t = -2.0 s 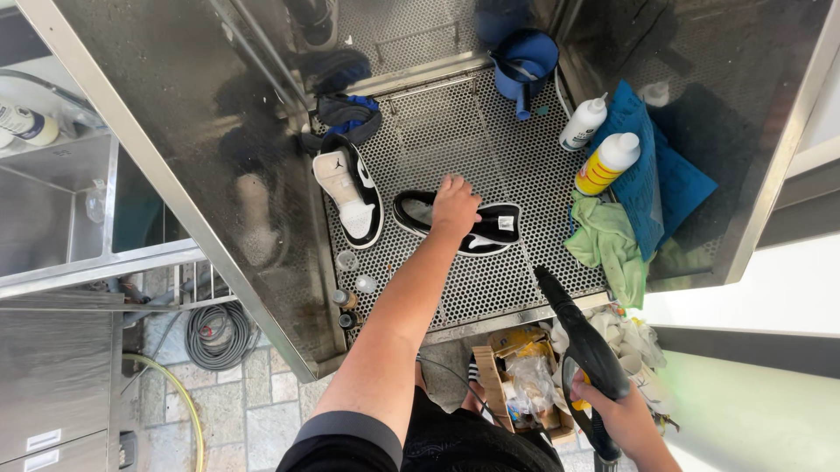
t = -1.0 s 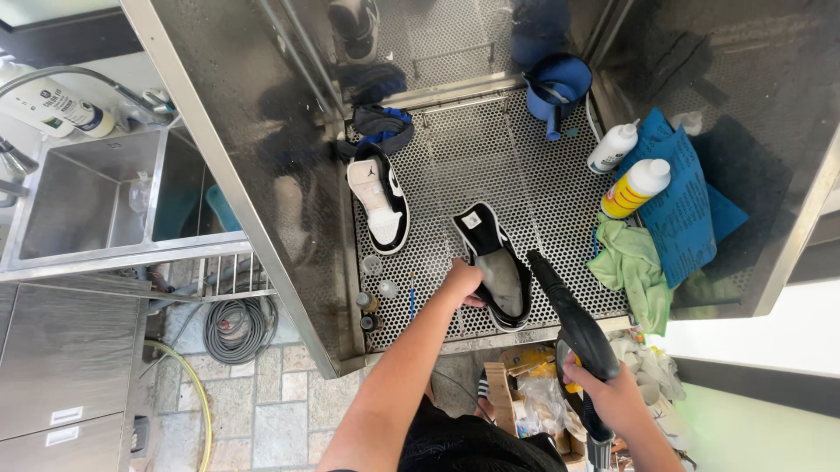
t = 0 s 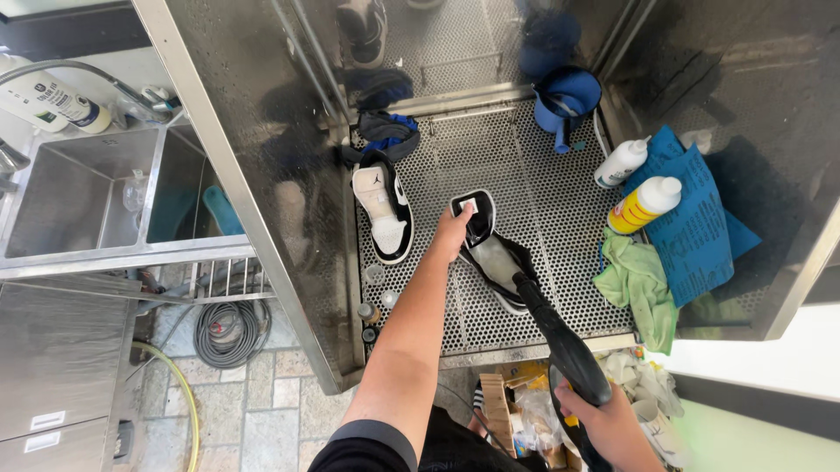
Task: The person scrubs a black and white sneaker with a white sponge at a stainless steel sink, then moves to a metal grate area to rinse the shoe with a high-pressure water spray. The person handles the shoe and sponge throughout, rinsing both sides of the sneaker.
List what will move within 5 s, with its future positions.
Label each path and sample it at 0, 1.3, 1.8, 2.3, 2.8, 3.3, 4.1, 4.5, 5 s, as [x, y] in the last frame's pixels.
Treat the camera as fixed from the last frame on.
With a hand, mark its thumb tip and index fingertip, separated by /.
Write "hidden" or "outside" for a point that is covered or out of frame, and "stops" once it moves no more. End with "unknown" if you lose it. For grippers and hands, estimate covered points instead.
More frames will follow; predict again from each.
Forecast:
black high-pressure spray gun: [572, 359] [583, 353] [584, 351] [585, 350] [587, 348] [592, 353] [574, 362] stops
left hand: [470, 203]/[470, 202] [465, 227]/[471, 196] [465, 231]/[464, 198] [464, 233]/[470, 194] [464, 234]/[467, 195] [465, 220]/[454, 206] [454, 199]/[467, 205] [456, 198]/[468, 204] [442, 192]/[464, 197]
right hand: [563, 391]/[565, 390] [567, 382]/[570, 382] [568, 380]/[569, 380] [569, 378]/[571, 376] [570, 378]/[574, 375] [576, 382]/[577, 378] [559, 392]/[565, 396] stops

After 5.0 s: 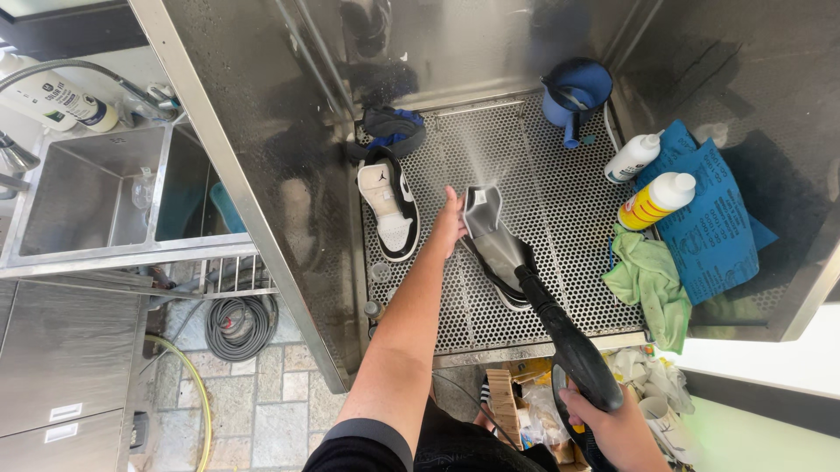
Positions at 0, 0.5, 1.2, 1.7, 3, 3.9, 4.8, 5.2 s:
black high-pressure spray gun: [579, 361] [582, 358] [584, 352] [585, 351] [585, 346] [589, 347] [608, 344] [613, 359]
left hand: [448, 188]/[469, 192] [476, 219]/[467, 190] [476, 221]/[475, 190] [478, 223]/[481, 191] [485, 219]/[493, 204] [482, 218]/[495, 203] [489, 214]/[487, 200] [494, 234]/[504, 226]
right hand: [564, 395]/[571, 393] [567, 393]/[572, 389] [566, 386]/[572, 386] [567, 383]/[573, 383] [567, 373]/[571, 371] [571, 375]/[574, 374] [594, 378]/[592, 370] [601, 391]/[602, 384]

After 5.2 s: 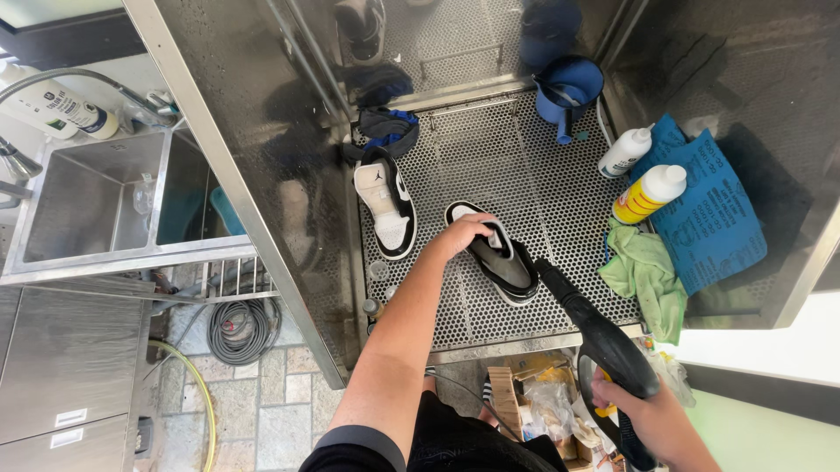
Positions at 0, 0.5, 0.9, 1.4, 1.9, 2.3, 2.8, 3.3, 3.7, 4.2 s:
black and white sneaker: [495, 253] [495, 251] [493, 250] [492, 250] [489, 244] [483, 243] [487, 241] [501, 238] [500, 224] [477, 203]
black high-pressure spray gun: [610, 351] [617, 357] [614, 356] [615, 356] [603, 354] [601, 350] [597, 366] [607, 376] [603, 367] [598, 362]
left hand: [490, 232]/[500, 223] [489, 234]/[502, 228] [487, 235]/[494, 220] [485, 232]/[489, 220] [451, 206]/[451, 203] [455, 240]/[443, 240] [491, 269]/[490, 216] [482, 221]/[470, 220] [504, 215]/[511, 227] [462, 200]/[465, 205]
right hand: [599, 384]/[600, 377] [600, 388]/[604, 388] [600, 390]/[604, 388] [599, 391]/[602, 390] [592, 389]/[591, 381] [586, 383]/[586, 380] [583, 397]/[582, 393] [588, 403]/[590, 398] [585, 396]/[587, 392] [582, 391]/[581, 386]

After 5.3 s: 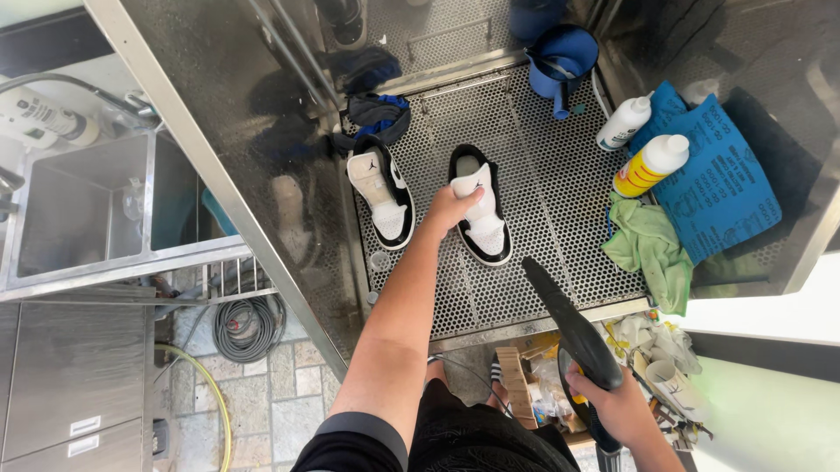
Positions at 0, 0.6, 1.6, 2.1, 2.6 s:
black and white sneaker: [479, 206] [487, 222] stops
black high-pressure spray gun: [584, 347] [593, 341] [589, 342] [590, 328] [601, 325]
left hand: [483, 194]/[476, 195] [500, 205]/[503, 205] [476, 192]/[491, 196] stops
right hand: [571, 378]/[572, 378] [583, 372]/[582, 368] [588, 377]/[588, 370] [601, 364]/[599, 349] [606, 365]/[602, 340]

